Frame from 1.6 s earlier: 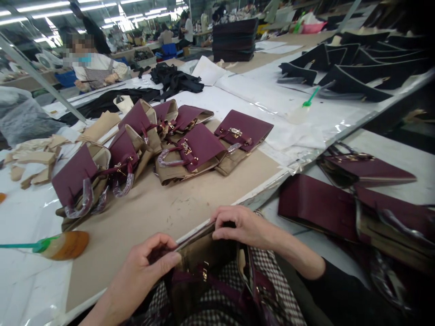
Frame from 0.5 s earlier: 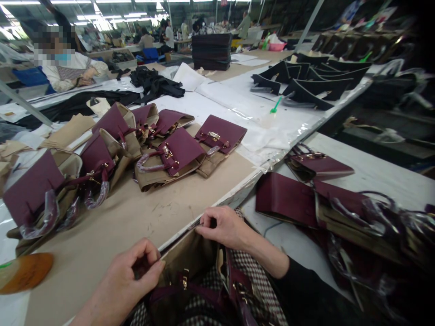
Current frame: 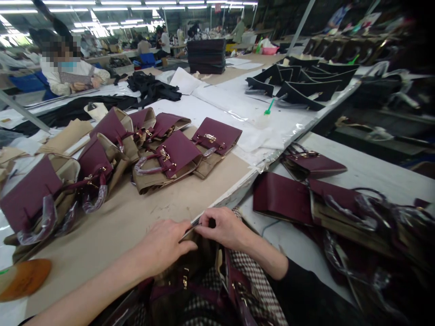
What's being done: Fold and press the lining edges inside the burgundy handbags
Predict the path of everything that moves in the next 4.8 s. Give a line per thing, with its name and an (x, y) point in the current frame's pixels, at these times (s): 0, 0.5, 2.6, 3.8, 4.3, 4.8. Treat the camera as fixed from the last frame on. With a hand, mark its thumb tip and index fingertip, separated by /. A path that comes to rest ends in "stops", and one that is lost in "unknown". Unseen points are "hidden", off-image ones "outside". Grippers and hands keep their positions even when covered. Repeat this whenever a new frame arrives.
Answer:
burgundy handbag with olive lining: (200, 281) (203, 280) (228, 257) (233, 299) (232, 301) (235, 305)
left hand: (193, 243)/(187, 242) (195, 240)/(187, 249) (231, 251)/(236, 241) (220, 258)/(226, 252) (220, 255)/(221, 251) (229, 258)/(217, 254)

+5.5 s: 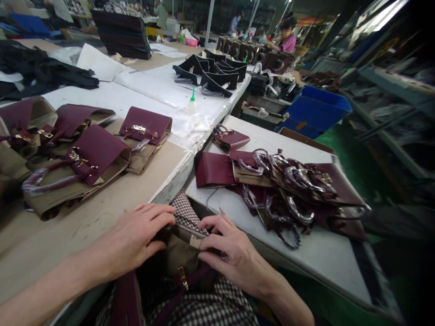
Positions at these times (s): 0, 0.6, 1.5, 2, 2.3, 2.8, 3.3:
burgundy handbag with olive lining: (171, 276) (173, 275) (172, 272) (168, 264) (168, 264) (166, 270) (159, 262)
left hand: (165, 242)/(174, 232) (199, 254)/(199, 259) (193, 234)/(182, 235) (165, 228)/(162, 222) (164, 224)/(161, 219) (163, 230)/(166, 222) (133, 233)/(133, 234)
right hand: (204, 255)/(199, 254) (211, 251)/(206, 236) (203, 243)/(195, 236) (199, 234)/(194, 236) (199, 235)/(195, 238) (177, 233)/(177, 243) (166, 225)/(148, 225)

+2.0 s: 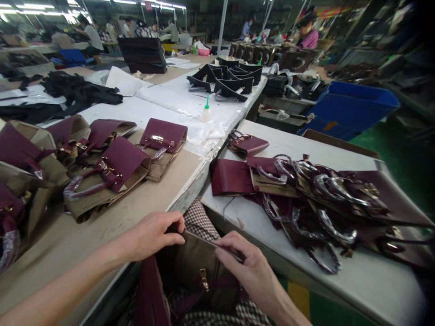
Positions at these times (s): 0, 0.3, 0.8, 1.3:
burgundy handbag with olive lining: (187, 279) (187, 278) (185, 285) (178, 275)
left hand: (184, 240)/(180, 233) (182, 236)/(179, 230) (181, 242)/(184, 233) (153, 242)/(152, 243)
right hand: (218, 249)/(213, 251) (218, 250)/(214, 252) (195, 246)/(196, 257) (184, 236)/(167, 235)

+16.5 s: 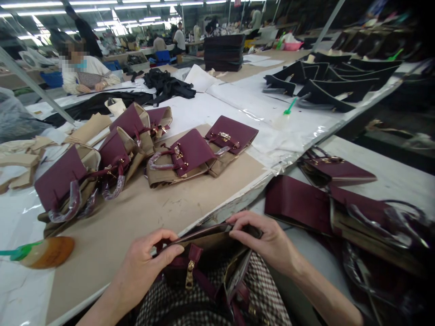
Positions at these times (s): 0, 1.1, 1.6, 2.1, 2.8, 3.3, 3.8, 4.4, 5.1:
burgundy handbag with olive lining: (207, 267) (218, 272) (225, 272) (222, 270) (220, 269) (221, 266) (223, 262) (233, 287) (235, 290)
left hand: (181, 244)/(179, 248) (216, 232)/(208, 242) (226, 222)/(225, 229) (224, 223)/(225, 227) (225, 224)/(225, 227) (228, 224)/(231, 225) (247, 230)/(236, 221) (254, 233)/(243, 228) (222, 241)/(234, 244)
right hand: (234, 232)/(237, 235) (234, 225)/(243, 234) (242, 237)/(241, 234) (245, 233)/(253, 235) (243, 230)/(245, 230) (248, 225)/(252, 232) (246, 220)/(247, 209) (250, 308)/(281, 257) (296, 303)/(267, 268)

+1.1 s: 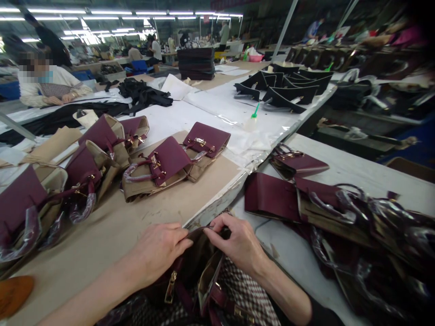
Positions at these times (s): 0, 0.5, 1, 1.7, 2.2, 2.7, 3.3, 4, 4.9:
burgundy handbag with olive lining: (194, 281) (201, 279) (198, 277) (196, 276) (198, 273) (199, 268) (209, 292) (207, 296) (203, 296)
left hand: (191, 239)/(185, 250) (201, 226)/(202, 233) (199, 228)/(201, 232) (200, 229)/(201, 232) (203, 229)/(207, 229) (220, 231)/(211, 224) (226, 233)/(216, 230) (193, 248)/(207, 248) (199, 252)/(208, 258)
right hand: (209, 229)/(217, 236) (216, 239)/(215, 237) (219, 235)/(226, 235) (217, 232)/(218, 231) (223, 226)/(225, 232) (220, 221)/(220, 210) (227, 311)/(252, 252) (260, 295)/(239, 265) (255, 325)/(231, 310)

